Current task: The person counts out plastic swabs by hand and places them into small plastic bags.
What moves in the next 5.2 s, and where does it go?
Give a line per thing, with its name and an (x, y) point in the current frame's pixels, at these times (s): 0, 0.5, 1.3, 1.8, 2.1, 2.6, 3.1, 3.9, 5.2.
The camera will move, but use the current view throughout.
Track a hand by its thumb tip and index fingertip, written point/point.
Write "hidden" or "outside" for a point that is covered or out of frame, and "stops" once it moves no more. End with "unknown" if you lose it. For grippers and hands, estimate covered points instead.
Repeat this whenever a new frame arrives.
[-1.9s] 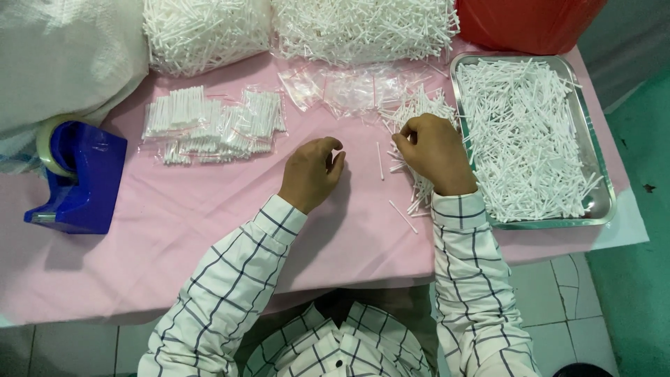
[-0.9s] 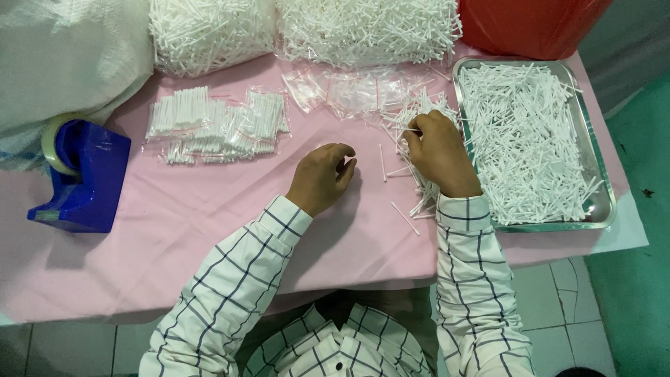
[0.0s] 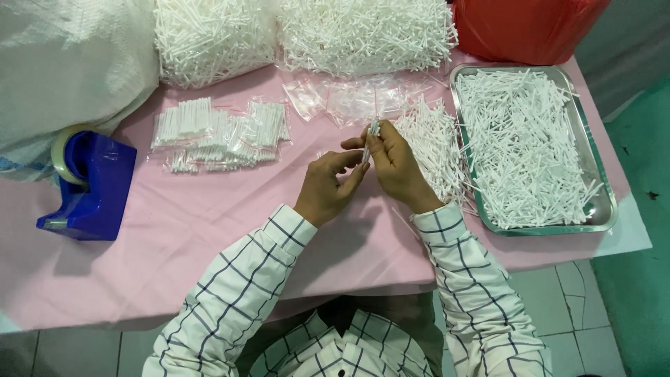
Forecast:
bunch of white swabs: (371, 139) (362, 140) (345, 152) (338, 138) (333, 137) (346, 158) (354, 167) (350, 166) (335, 139)
left hand: (364, 166)/(364, 157) (361, 155)/(368, 158) (346, 154)/(346, 156) (344, 138)/(351, 140) (330, 128)/(341, 125) (350, 148)/(357, 150) (358, 163)/(365, 164) (356, 161)/(361, 167) (336, 137)/(343, 133)
right hand: (365, 134)/(358, 140) (362, 136)/(351, 138) (362, 154)/(357, 158) (351, 148)/(344, 155) (365, 134)/(351, 150) (365, 133)/(356, 137) (363, 136)/(362, 135) (353, 152)/(352, 147) (343, 148)/(340, 154)

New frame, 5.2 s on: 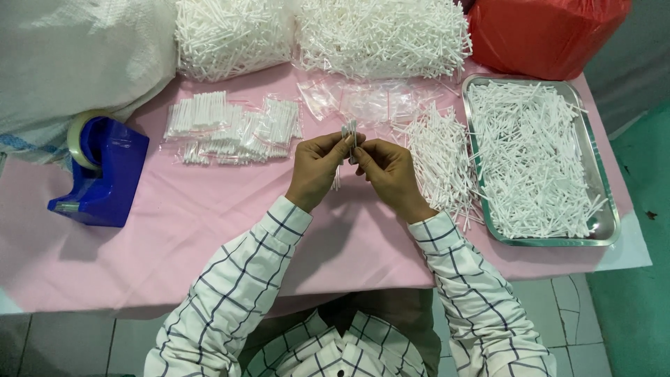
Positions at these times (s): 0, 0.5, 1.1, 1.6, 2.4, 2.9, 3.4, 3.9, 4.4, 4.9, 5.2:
bunch of white swabs: (350, 140) (352, 142) (335, 157) (336, 169) (344, 180) stops
bunch of white swabs: hidden hidden hidden hidden hidden hidden hidden (392, 128) (363, 147) (363, 146) (368, 140)
left hand: (350, 137)/(357, 135) (352, 136)/(358, 135) (324, 150)/(324, 147) (325, 163)/(316, 146) (334, 150)/(330, 136) (351, 157)/(351, 143) (354, 157)/(352, 146) (356, 154)/(355, 142) (358, 155)/(361, 143) (345, 149)/(346, 147) (348, 148)/(349, 148)
right hand: (357, 150)/(354, 155) (356, 152)/(354, 159) (352, 173)/(353, 177) (353, 175)/(357, 169) (370, 156)/(374, 146) (410, 136)/(409, 123) (411, 131)/(406, 128) (398, 128)/(394, 126) (370, 149)/(366, 146) (385, 148)/(379, 146) (400, 144)/(395, 125)

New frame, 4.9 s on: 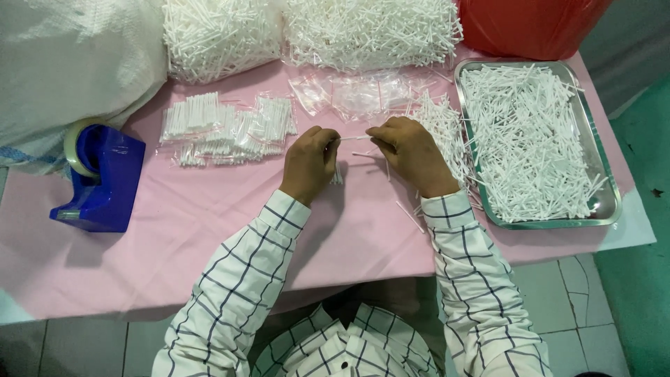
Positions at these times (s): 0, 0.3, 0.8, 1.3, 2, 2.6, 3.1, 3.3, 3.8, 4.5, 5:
bunch of white swabs: (354, 138) (358, 133) (363, 132) (366, 136) (340, 122) (341, 121) (349, 129) (347, 128) (342, 127) (355, 131) (347, 130)
left hand: (336, 142)/(337, 141) (339, 142)/(339, 141) (347, 142)/(350, 142) (355, 150)/(360, 147) (332, 135)/(340, 130) (334, 133)/(341, 129) (345, 141)/(350, 141) (345, 136)/(349, 138) (340, 136)/(344, 140) (353, 148)/(354, 149) (346, 144)/(348, 145)
right hand: (376, 140)/(369, 138) (390, 135)/(384, 116) (376, 129)/(375, 125) (367, 132)/(363, 132) (384, 145)/(382, 143) (382, 151)/(382, 151) (362, 134)/(364, 135) (361, 132)/(364, 137) (361, 133)/(364, 138) (351, 136)/(354, 141) (395, 133)/(397, 130)

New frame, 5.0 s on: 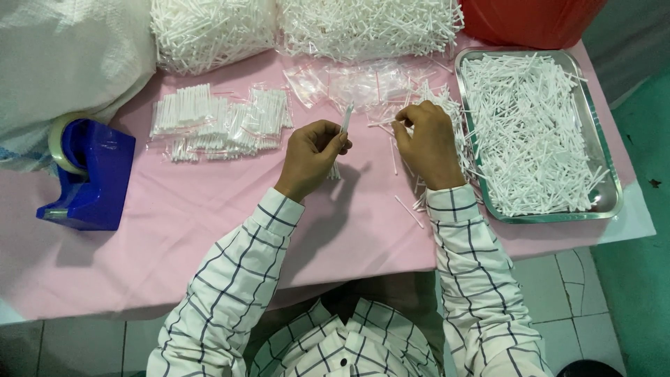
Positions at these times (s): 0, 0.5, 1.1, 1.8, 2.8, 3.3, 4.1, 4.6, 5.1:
bunch of white swabs: (345, 121) (346, 122) (342, 118) (347, 128) (350, 128) (351, 126) (335, 150) (334, 161) (339, 164)
left hand: (345, 136)/(347, 137) (346, 136)/(348, 137) (342, 132)/(344, 133) (345, 140)/(349, 142) (349, 140)/(351, 142) (350, 139)/(350, 141) (328, 163)/(323, 152) (319, 152)/(313, 149) (331, 148)/(325, 142)
right hand: (395, 125)/(398, 121) (392, 129)/(392, 123) (373, 123)/(375, 124) (374, 114)/(376, 114) (352, 133)/(353, 135) (353, 132)/(354, 138) (348, 161)/(349, 153) (349, 159)/(344, 157) (387, 130)/(388, 122)

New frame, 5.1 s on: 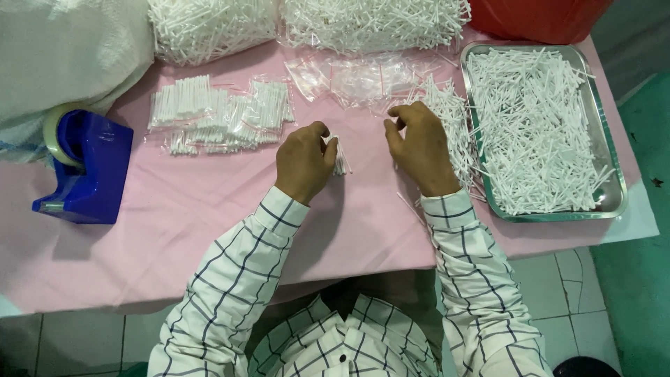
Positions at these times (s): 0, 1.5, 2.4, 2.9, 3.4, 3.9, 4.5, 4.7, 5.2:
bunch of white swabs: hidden hidden hidden hidden (421, 122) (393, 121) (387, 123) stops
left hand: (331, 142)/(325, 135) (381, 133)/(386, 128) (384, 135)/(388, 134) (383, 136)/(387, 135) (379, 128)/(386, 118) (370, 119)/(382, 104) (379, 124)/(380, 114) (378, 122)/(383, 115) (383, 125)/(381, 125)
right hand: (388, 123)/(389, 115) (436, 109)/(439, 116) (410, 146)/(416, 147) (411, 144)/(418, 150) (421, 122)/(424, 121) (405, 128)/(406, 125) (391, 135)/(387, 134) stops

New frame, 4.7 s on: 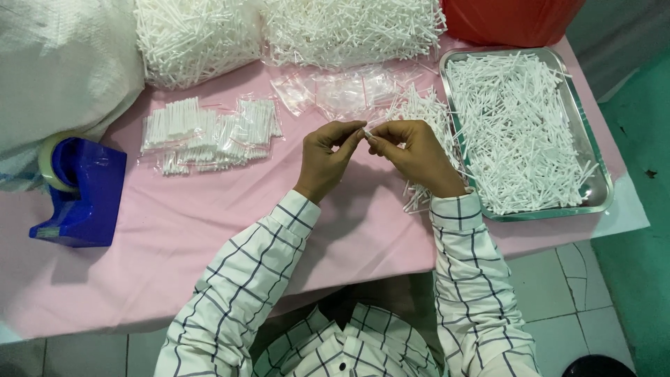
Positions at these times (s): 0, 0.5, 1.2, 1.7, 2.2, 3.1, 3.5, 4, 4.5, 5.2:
bunch of white swabs: (368, 133) (368, 134) (374, 121) (378, 122) (378, 119) (371, 121) (359, 113) stops
left hand: (360, 132)/(364, 126) (364, 135)/(364, 135) (352, 119)/(352, 119) (364, 133)/(367, 138) (369, 134)/(374, 142) (369, 137)/(374, 143) (359, 128)/(364, 132) stops
right hand: (371, 140)/(367, 142) (372, 141)/(366, 142) (377, 123)/(374, 116) (380, 117)/(378, 120) (373, 124)/(373, 126) (379, 115)/(376, 123) (398, 111)/(400, 112) (404, 137)/(413, 118) (405, 130)/(404, 120) (390, 114)/(389, 112)

